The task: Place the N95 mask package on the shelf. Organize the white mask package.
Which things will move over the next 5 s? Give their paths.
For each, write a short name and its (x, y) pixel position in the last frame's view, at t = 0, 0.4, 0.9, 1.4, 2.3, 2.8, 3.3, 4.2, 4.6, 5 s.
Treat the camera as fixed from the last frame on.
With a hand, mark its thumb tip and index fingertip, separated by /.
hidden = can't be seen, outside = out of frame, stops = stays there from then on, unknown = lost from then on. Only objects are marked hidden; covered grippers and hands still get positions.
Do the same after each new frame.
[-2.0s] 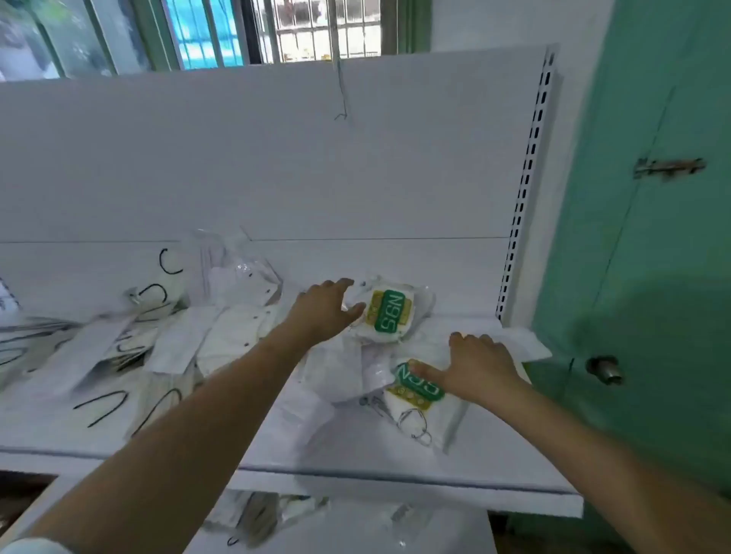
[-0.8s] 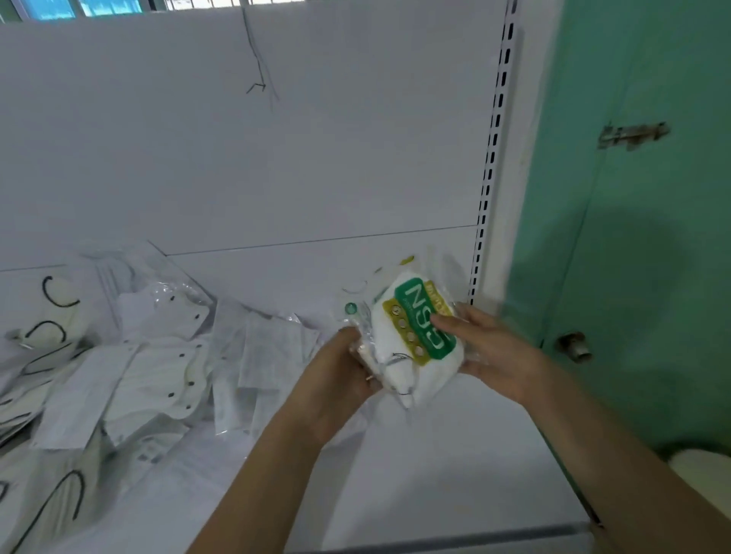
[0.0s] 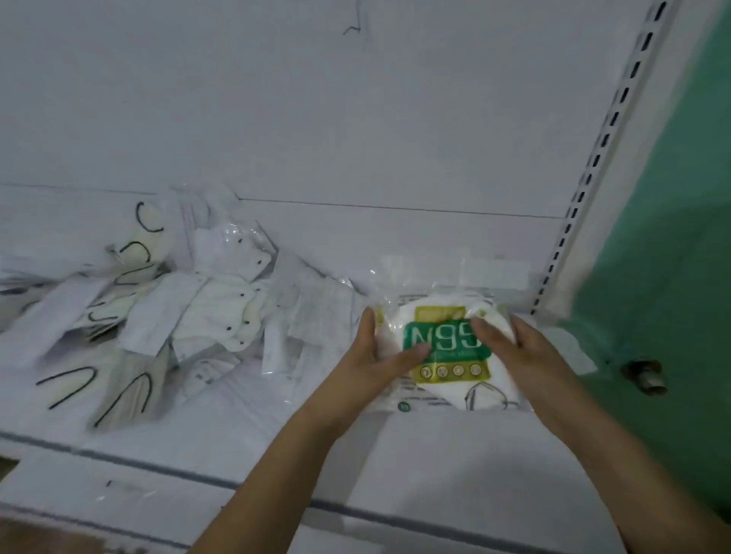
N95 mask package: (448, 350) (184, 330) outside outside outside outside outside stops
left hand: (427, 349)/(405, 307) (155, 347)/(152, 315) outside outside outside outside outside outside outside outside
right hand: (472, 327)/(463, 316) (142, 333)/(189, 295) outside outside outside outside outside outside outside outside

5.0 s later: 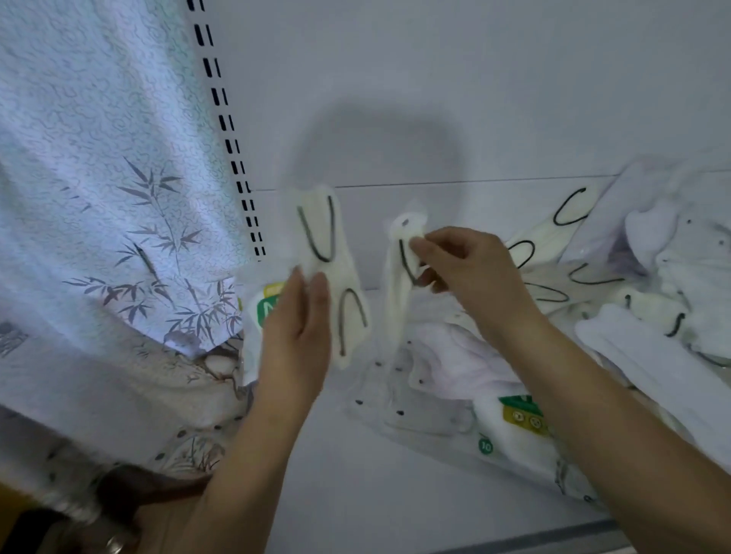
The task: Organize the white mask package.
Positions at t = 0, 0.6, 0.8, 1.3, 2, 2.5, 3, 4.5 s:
bunch of white masks with black ear loops: (331, 274) (393, 273) (375, 264) (381, 240) (388, 300) (397, 291) (382, 283) (341, 312)
left hand: (321, 273)/(322, 264) (394, 258)/(389, 260) (371, 246)/(366, 245) (368, 211)/(375, 212) (381, 284)/(380, 280) (387, 272)/(382, 262) (375, 266)/(373, 255) (320, 289)/(324, 281)
right hand: (412, 242)/(412, 255) (553, 252)/(546, 248) (542, 220)/(553, 210) (490, 194)/(516, 195) (544, 239)/(546, 253) (593, 259)/(578, 222) (492, 373)/(476, 330) (465, 218)/(490, 219)

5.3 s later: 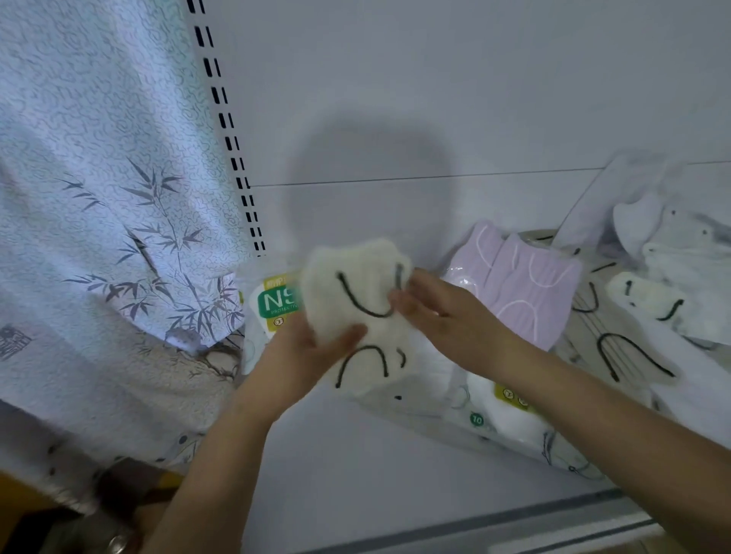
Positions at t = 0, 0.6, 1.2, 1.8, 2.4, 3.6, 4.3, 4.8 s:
bunch of white masks with black ear loops: (360, 320) (347, 331) (401, 284) (332, 299) (423, 279) (420, 301) (437, 316) (435, 322)
purple wrapped mask: (532, 291) (532, 291) (532, 291) hidden hidden (549, 208) (662, 257) (662, 257)
left hand: (361, 325)/(361, 306) (346, 327)/(342, 310) (402, 278)/(397, 268) (328, 292)/(320, 280) (423, 260)/(407, 259) (412, 281)/(405, 278) (431, 296)/(421, 293) (427, 304)/(420, 302)
right hand: (387, 294)/(378, 283) (476, 277)/(470, 275) (656, 214)/outside (419, 253)/(421, 253) (600, 155)/(600, 171) (549, 175)/(557, 194) (500, 312)/(481, 259) (508, 314)/(487, 279)

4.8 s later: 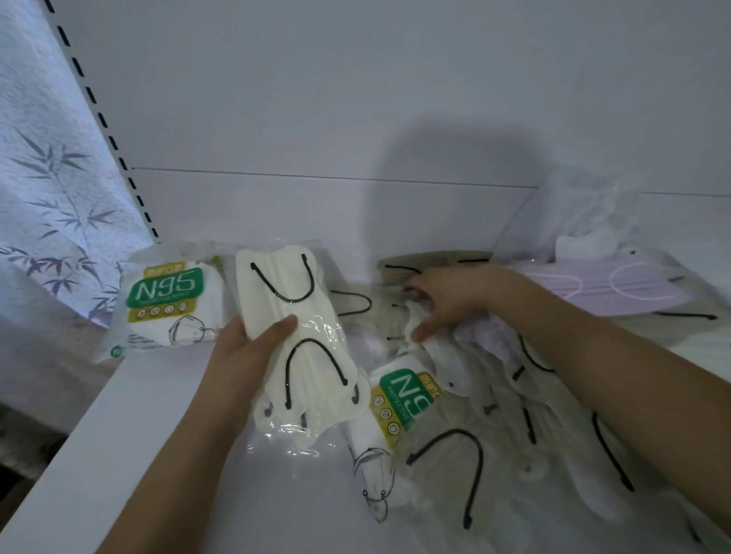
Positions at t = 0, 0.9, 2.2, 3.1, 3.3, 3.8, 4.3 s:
bunch of white masks with black ear loops: (299, 335) (298, 317) (520, 327) (573, 330) (539, 295) (552, 233) (588, 316)
white wrapped mask with black dots: hidden (450, 259) (505, 279) stops
left hand: (291, 314)/(287, 310) (290, 302)/(285, 289) (510, 293)/(509, 268) (562, 259)/(575, 258) (543, 242)/(539, 236) (547, 187)/(544, 172) (591, 260)/(579, 250)
right hand: (405, 336)/(404, 296) (467, 164)/(471, 169) (632, 260)/(643, 267) (655, 319)/(626, 312) (636, 326)/(606, 311) (729, 359)/outside outside

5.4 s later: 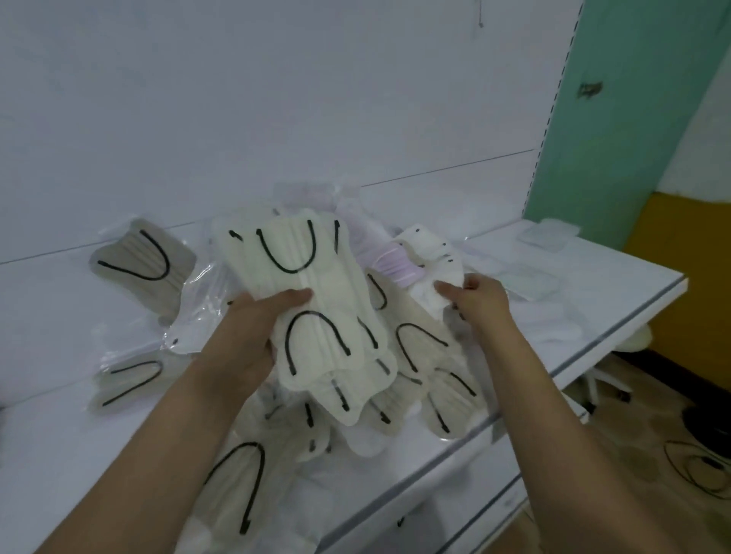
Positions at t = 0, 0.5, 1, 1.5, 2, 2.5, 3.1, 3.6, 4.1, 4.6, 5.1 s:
bunch of white masks with black ear loops: (311, 299) (338, 324) (341, 319) (318, 294) (321, 282) (147, 323) outside outside outside outside outside
patterned white wrapped mask: hidden (376, 280) (374, 264) (446, 292) (452, 300) stops
left hand: (309, 290)/(304, 273) (337, 289)/(354, 292) (353, 291)/(352, 280) (306, 277)/(301, 269) (302, 273)/(301, 264) (191, 297)/(189, 281) outside (49, 488)/outside (20, 514)/outside outside outside
right hand: (437, 281)/(454, 299) (401, 317)/(372, 316) (369, 309)/(404, 286) (464, 292)/(506, 282) (431, 149)/(432, 149) (293, 336)/(246, 331) (224, 426)/(230, 393) (154, 369)/(166, 356) (65, 483)/(124, 459) outside/(64, 376) outside/(14, 443)

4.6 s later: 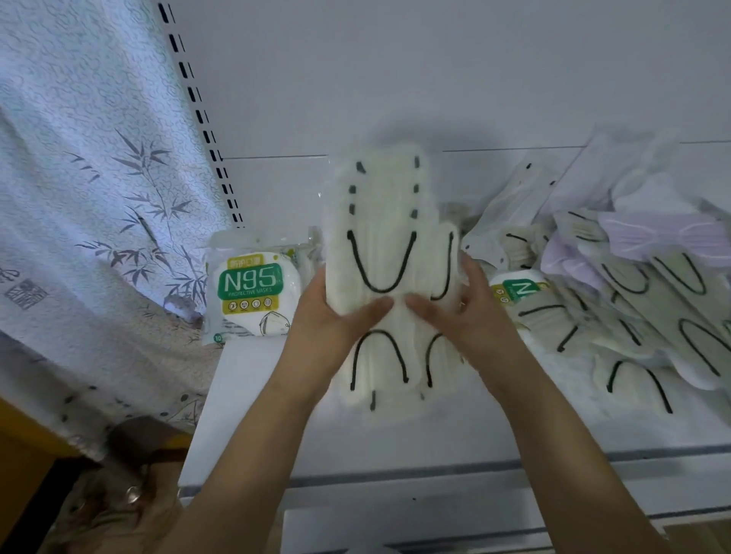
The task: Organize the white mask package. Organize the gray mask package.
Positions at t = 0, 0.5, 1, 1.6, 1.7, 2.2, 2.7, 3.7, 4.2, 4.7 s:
N95 mask package: (256, 291) (258, 284) (272, 280) (279, 258) (280, 258) (271, 260) stops
N95 mask package: (520, 297) (520, 297) (520, 297) (520, 297) (520, 297) (520, 297) (522, 287) (273, 376) (248, 360) (248, 360)
bunch of white masks with black ear loops: (388, 291) (376, 309) (353, 312) (376, 341) stops
gray wrapped mask with black ear loops: (453, 187) (453, 187) (453, 187) (453, 187) (453, 187) (453, 187) (453, 187) (389, 238) (386, 216) (350, 241)
left hand: (391, 299)/(372, 262) (299, 290)/(276, 259) (278, 265)/(238, 272) (261, 232)/(237, 261) (271, 253)/(242, 266) (435, 282)/(439, 280) (485, 265)/(473, 260) (266, 346)/(222, 327) (388, 205)/(380, 217) (352, 225)/(343, 249)
right hand: (403, 293)/(437, 252) (374, 294)/(383, 287) (352, 279)/(374, 266) (289, 283)/(313, 249) (278, 280)/(309, 255) (477, 367)/(488, 291) (545, 352)/(564, 290) (393, 255)/(400, 211) (394, 197)/(392, 202) (452, 187)/(458, 199)

